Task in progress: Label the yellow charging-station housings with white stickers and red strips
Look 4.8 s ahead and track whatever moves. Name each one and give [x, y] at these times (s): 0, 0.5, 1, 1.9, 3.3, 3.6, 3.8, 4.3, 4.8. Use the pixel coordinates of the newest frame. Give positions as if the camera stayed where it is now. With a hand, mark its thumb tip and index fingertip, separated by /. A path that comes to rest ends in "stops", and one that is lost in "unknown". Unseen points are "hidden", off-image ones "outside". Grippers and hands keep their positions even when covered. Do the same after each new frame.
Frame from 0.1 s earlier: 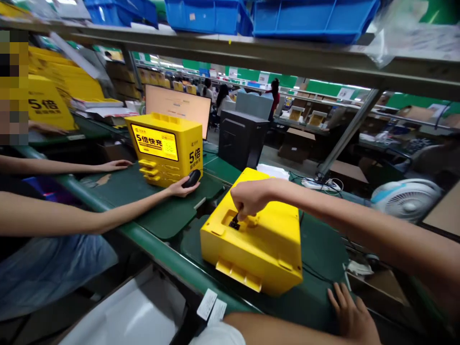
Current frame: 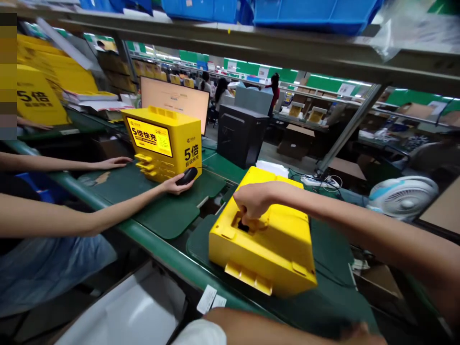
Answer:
yellow charging-station housing: [264, 233] [289, 234] [287, 234] hidden [285, 218] stops
small white sticker: [218, 303] [218, 303] [218, 303] [233, 302] [318, 247] stops
black power cord: [243, 225] [272, 240] [266, 240] [298, 209] stops
right hand: [247, 224]/[253, 221] [279, 239]/[278, 232] [273, 244]/[267, 235] [225, 307]/[228, 336] [315, 246]/[322, 244] stops

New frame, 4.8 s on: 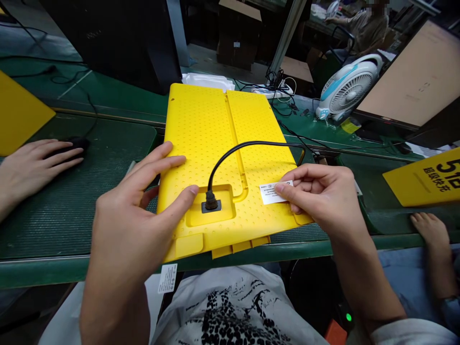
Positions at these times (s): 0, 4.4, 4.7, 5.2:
yellow charging-station housing: [226, 168] [253, 180] stops
red label strip: hidden [196, 112] [190, 100] [266, 32]
white backing sheet: hidden [202, 86] [200, 79] outside
left hand: [195, 187]/[186, 161] [185, 99]/[178, 101] [173, 72]/[170, 79] unknown
right hand: [274, 193]/[281, 187] [330, 136]/[318, 138] [354, 108]/[335, 113] [350, 36]/[333, 18]

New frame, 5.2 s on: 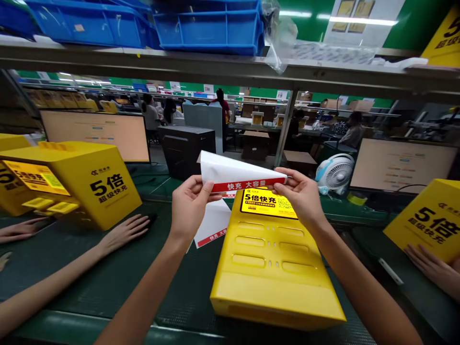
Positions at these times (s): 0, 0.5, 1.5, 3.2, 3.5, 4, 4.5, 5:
red label strip: [246, 184] [259, 200] [276, 204] [251, 212] [291, 200] [308, 198] [279, 192] [269, 215]
white backing sheet: [234, 171] [245, 191] [225, 209] outside outside hidden hidden hidden
white sheet with red strip: [212, 223] [212, 223] [212, 223] [212, 223] [212, 223] [227, 187] [231, 182] [231, 182]
left hand: [216, 181]/[212, 182] [264, 212]/[269, 190] [271, 212]/[267, 191] outside [109, 296]/[109, 279] [228, 199]/[227, 192] [242, 186]/[246, 195] [239, 208]/[237, 215]
right hand: [272, 184]/[275, 170] [266, 197]/[265, 188] [276, 204]/[277, 193] [274, 201]/[278, 189] [311, 199]/[324, 181] [335, 201]/[345, 196] [315, 189]/[319, 185] [287, 217]/[296, 212]

